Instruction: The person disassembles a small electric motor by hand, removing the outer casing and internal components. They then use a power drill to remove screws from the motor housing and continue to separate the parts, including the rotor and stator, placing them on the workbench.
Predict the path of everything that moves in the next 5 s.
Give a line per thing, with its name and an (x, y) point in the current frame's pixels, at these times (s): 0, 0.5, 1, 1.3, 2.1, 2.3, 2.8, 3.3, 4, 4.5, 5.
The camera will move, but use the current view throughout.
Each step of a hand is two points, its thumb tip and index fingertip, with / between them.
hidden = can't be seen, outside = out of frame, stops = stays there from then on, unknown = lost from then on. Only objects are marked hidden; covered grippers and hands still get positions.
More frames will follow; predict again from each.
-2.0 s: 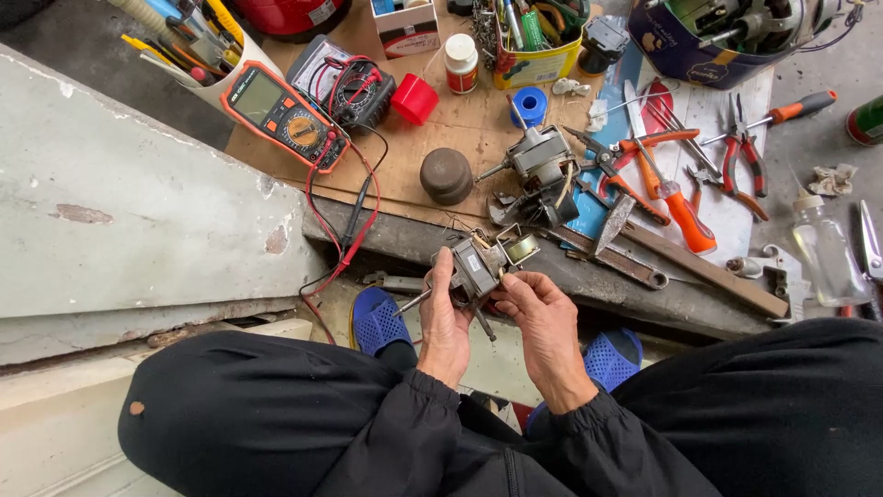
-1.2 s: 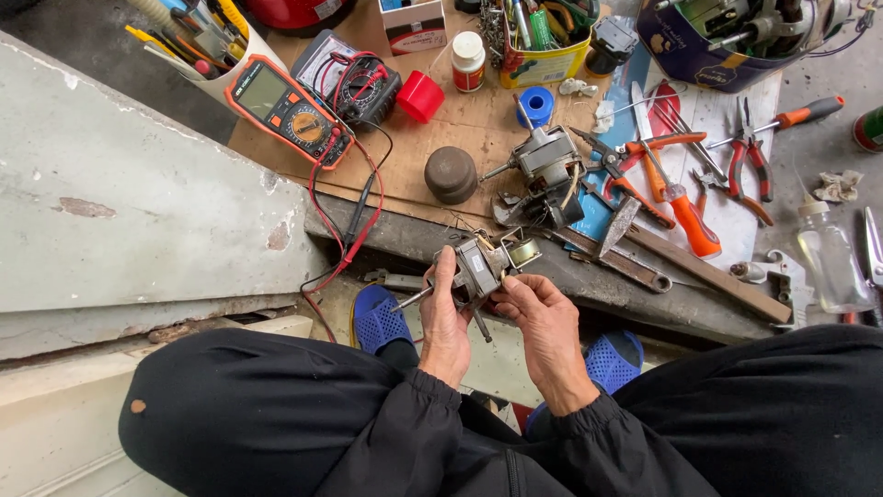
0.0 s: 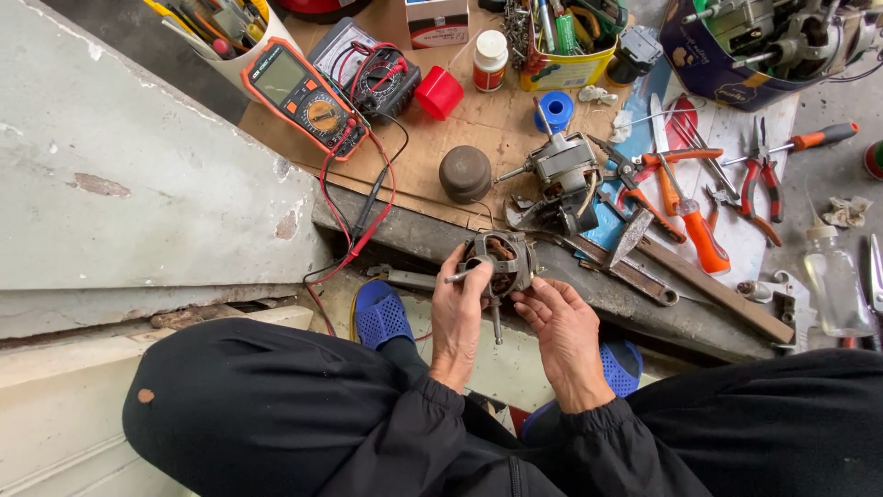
small electric motor with brass-coloured gear unit: (499, 264) (507, 261) (540, 261) (548, 264) (550, 263) (546, 259) (551, 254) (554, 260) (546, 258) (528, 264) (553, 275)
left hand: (490, 264)/(462, 248) (517, 275)/(470, 243) (552, 288)/(507, 240) (564, 289)/(520, 237) (565, 287)/(524, 234) (560, 285)/(520, 232) (554, 279)/(523, 227) (563, 282)/(533, 230) (564, 298)/(527, 219) (542, 273)/(495, 237) (568, 296)/(518, 246)
right hand: (535, 280)/(537, 283) (546, 275)/(548, 278) (565, 290)/(565, 290) (568, 294)/(571, 292) (567, 296)/(570, 294) (568, 289)/(564, 287) (557, 283)/(559, 247) (567, 263)/(591, 281) (547, 256)/(560, 262) (583, 283)/(548, 294) (573, 286)/(556, 262)

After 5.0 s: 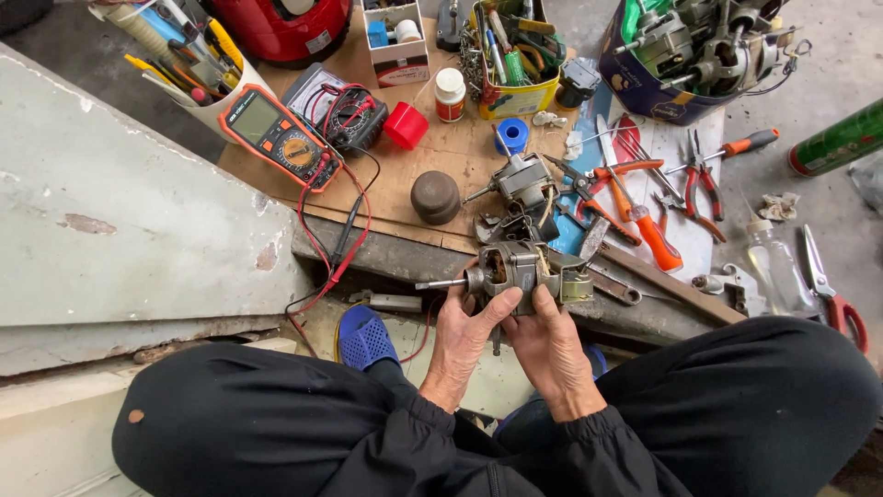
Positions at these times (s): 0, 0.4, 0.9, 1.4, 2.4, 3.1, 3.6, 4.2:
small electric motor with brass-coloured gear unit: (519, 277) (519, 275) (530, 273) (526, 275) (526, 275) (526, 275) (526, 278) (486, 285)
left hand: (531, 293)/(486, 254) (511, 281)/(484, 261) (445, 272)/(447, 275) (441, 272)/(442, 282) (424, 272)/(446, 267) (448, 271)/(450, 273) (455, 274)/(456, 268) (429, 265)/(477, 259)
right hand: (538, 287)/(522, 266) (518, 288)/(521, 265) (529, 278)/(529, 262) (530, 283)/(531, 279) (532, 284)/(533, 279) (542, 282)/(526, 278) (543, 282)/(525, 279) (465, 316)/(498, 272)

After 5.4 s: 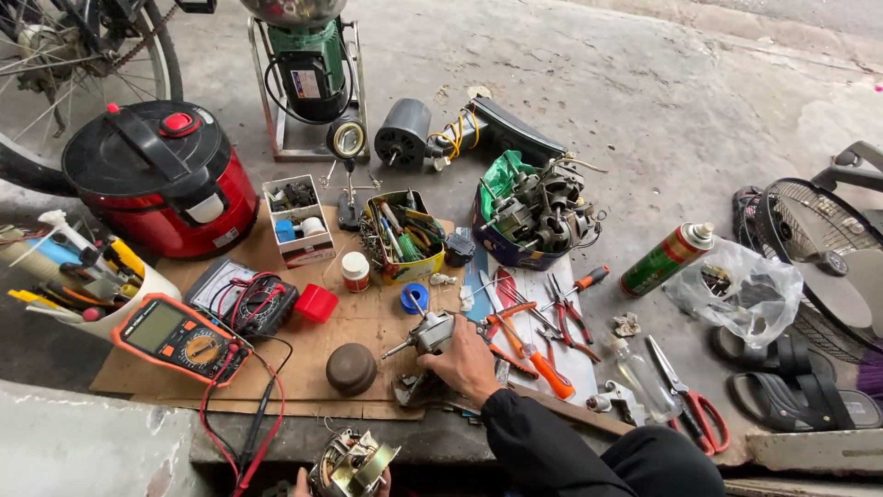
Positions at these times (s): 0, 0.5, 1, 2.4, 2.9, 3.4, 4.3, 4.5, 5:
small electric motor with brass-coloured gear unit: hidden hidden (370, 446) (327, 398) (354, 431) (375, 435) (415, 448) (401, 448) (411, 466)
grey electric motor with black gearbox and white cable: (436, 335) (516, 176) (500, 172) stops
right hand: (418, 365)/(455, 319) (520, 199)/(533, 160) (506, 180)/(506, 146) (522, 381)/(538, 381) (530, 372)/(543, 351) (686, 364)/(685, 351) outside outside outside

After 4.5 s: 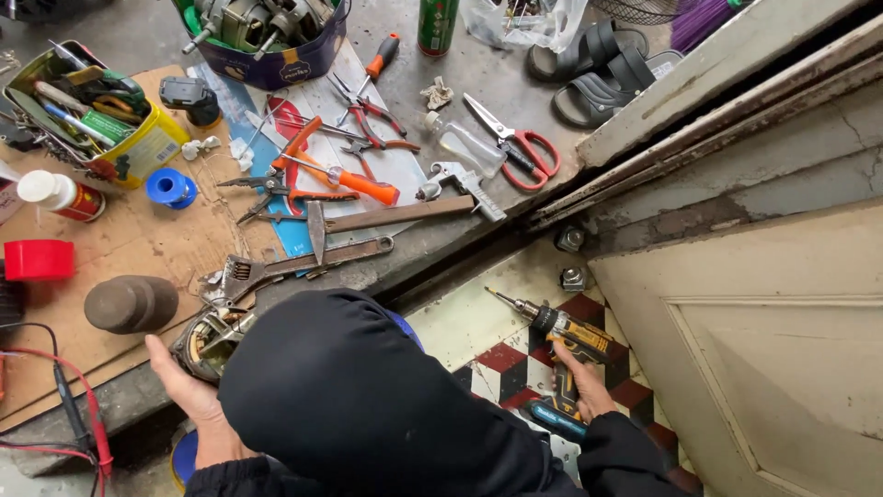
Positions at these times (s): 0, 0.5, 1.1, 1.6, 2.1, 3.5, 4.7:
small electric motor with brass-coloured gear unit: (214, 342) (194, 360) (142, 411) (140, 410) (152, 397) (175, 380) (178, 380)
yellow and black cordless drill: (577, 340) (616, 310) (358, 241) (290, 327) (295, 317) (317, 317) (314, 315)
left hand: (151, 341)/(192, 308) (126, 374)/(186, 315) outside/(43, 424) (4, 466)/(59, 410) (18, 449)/(71, 400) (57, 410)/(106, 376) (63, 405)/(113, 391)
right hand: (555, 346)/(557, 355) (594, 340)/(589, 337) (361, 287)/(351, 257) (268, 379)/(276, 360) (276, 376)/(269, 321) (288, 378)/(300, 378) (287, 376)/(299, 373)

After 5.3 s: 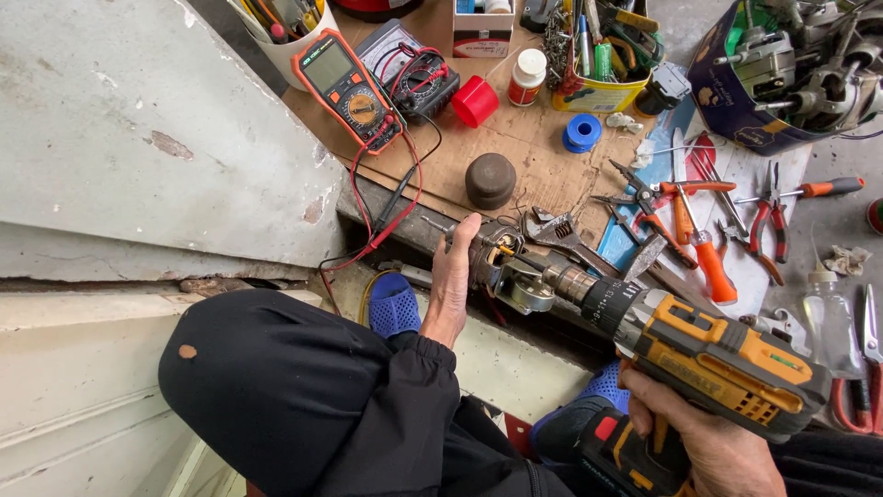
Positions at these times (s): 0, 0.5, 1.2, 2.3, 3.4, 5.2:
small electric motor with brass-coloured gear unit: (508, 265) (507, 265) (492, 252) (497, 259) (497, 259) (469, 252)
yellow and black cordless drill: (712, 360) (714, 360) (697, 380) (664, 372) (663, 373) hidden
left hand: (476, 221)/(444, 227) (474, 220)/(445, 225) (447, 211)/(462, 218) (456, 213)/(450, 235) (452, 216)/(466, 222) (420, 208)/(464, 202)
right hand: (623, 367)/(632, 373) (623, 366)/(626, 370) (617, 398)/(638, 434) (597, 390)/(619, 422) (593, 386)/(626, 425) unknown

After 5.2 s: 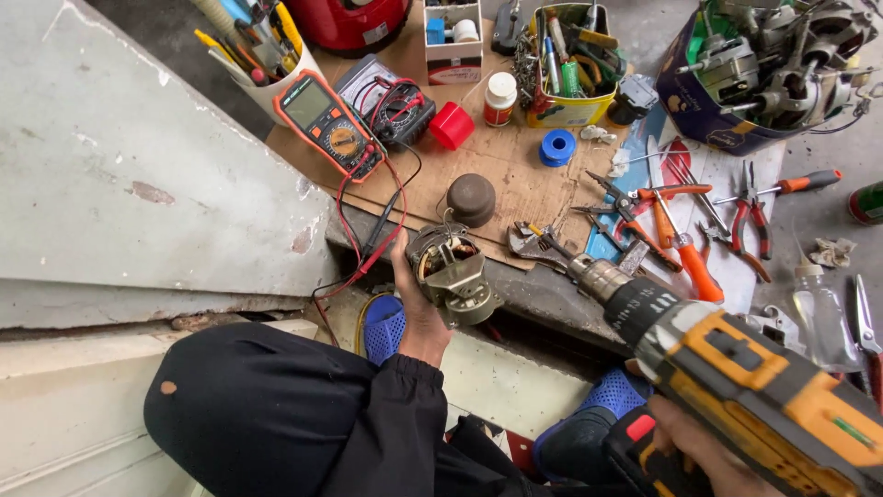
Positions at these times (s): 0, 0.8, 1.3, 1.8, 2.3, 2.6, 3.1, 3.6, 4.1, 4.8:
small electric motor with brass-coloured gear unit: (453, 273) (430, 268) (430, 268) (440, 275) (439, 278) (438, 279) (439, 275) (445, 275) (445, 278) (508, 282)
yellow and black cordless drill: hidden (659, 407) (643, 406) (602, 425) (565, 445) (565, 444) (561, 443) (570, 438) (577, 424) (654, 488)
left hand: (401, 235)/(445, 224) (415, 250)/(455, 239) (404, 243)/(448, 235) (400, 240)/(450, 237) (398, 239)/(460, 242) (400, 238)/(459, 241) (404, 237)/(460, 239) (405, 235)/(465, 237) (399, 241)/(463, 238) (473, 239)/(537, 243)

